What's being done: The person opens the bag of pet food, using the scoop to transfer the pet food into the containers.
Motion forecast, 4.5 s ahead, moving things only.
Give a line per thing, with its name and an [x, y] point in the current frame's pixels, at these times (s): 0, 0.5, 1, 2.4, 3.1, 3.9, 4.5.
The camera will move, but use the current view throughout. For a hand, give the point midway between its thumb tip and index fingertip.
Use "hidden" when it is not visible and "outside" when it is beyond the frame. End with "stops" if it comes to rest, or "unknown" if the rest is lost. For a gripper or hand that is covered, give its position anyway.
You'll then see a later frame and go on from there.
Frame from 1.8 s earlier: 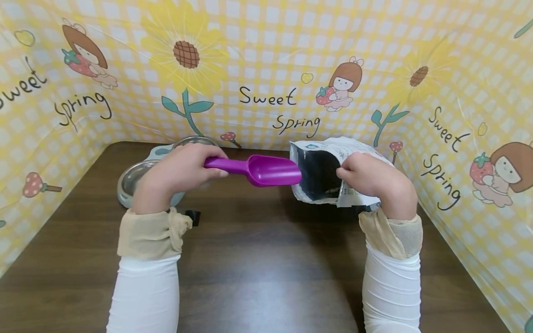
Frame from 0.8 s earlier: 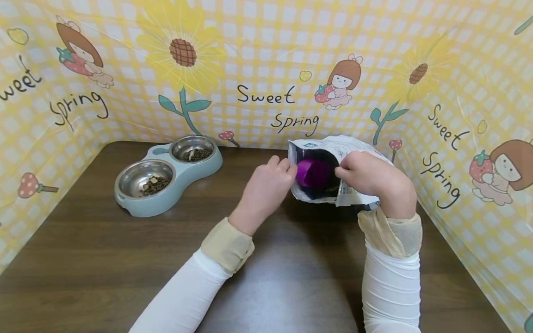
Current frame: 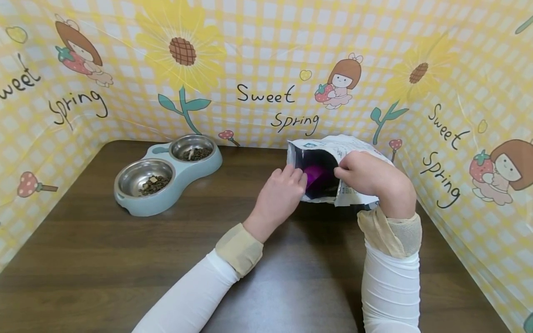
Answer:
purple plastic scoop: [311, 177] [312, 181] [309, 183] [305, 180] [303, 179] [294, 174] [288, 172]
left hand: [292, 177] [291, 182] [286, 184] [273, 189] [271, 189] [256, 183] [250, 181]

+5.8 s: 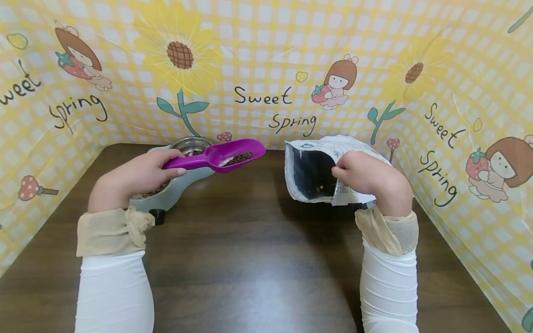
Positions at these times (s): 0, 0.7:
purple plastic scoop: [219, 158] [183, 155]
left hand: [180, 169] [146, 172]

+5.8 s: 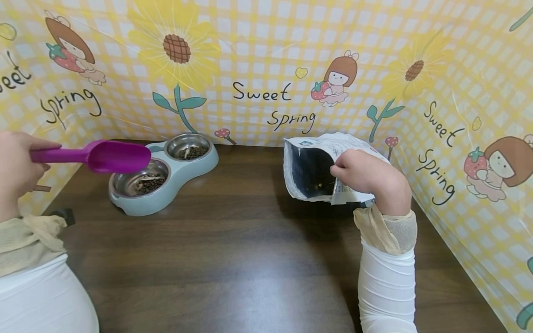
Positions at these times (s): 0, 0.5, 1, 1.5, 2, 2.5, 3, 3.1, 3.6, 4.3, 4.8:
purple plastic scoop: hidden [109, 151] [151, 143] [234, 162] [282, 163] [302, 169] [303, 162] [305, 161] [307, 164] [305, 175] [305, 180]

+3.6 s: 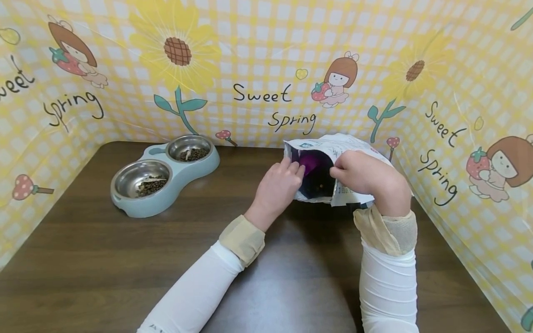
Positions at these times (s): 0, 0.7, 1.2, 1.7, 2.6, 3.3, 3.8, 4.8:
purple plastic scoop: [307, 165] [306, 176] [306, 181] [304, 181] [300, 180] [299, 180] [295, 177] [287, 170]
left hand: [290, 168] [291, 177] [283, 183] [282, 184] [269, 187] [265, 187] [259, 183] [248, 178]

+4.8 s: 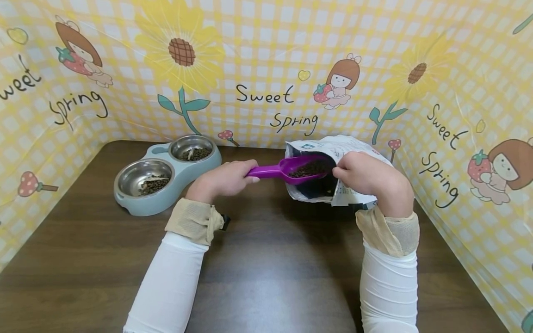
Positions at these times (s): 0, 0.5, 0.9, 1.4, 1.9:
purple plastic scoop: [289, 170] [284, 168] [275, 166] [252, 159] [222, 154]
left hand: [250, 178] [244, 178] [233, 176] [212, 172] [177, 166]

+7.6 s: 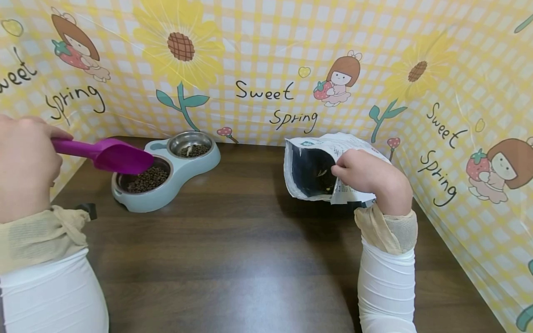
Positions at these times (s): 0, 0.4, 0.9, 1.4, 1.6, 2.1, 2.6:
purple plastic scoop: [105, 154] [107, 151] [112, 145] [122, 141] [134, 134] [212, 147] [220, 156]
left hand: [52, 148] [50, 146] [53, 145] [69, 147] [84, 148] [172, 161] [188, 163]

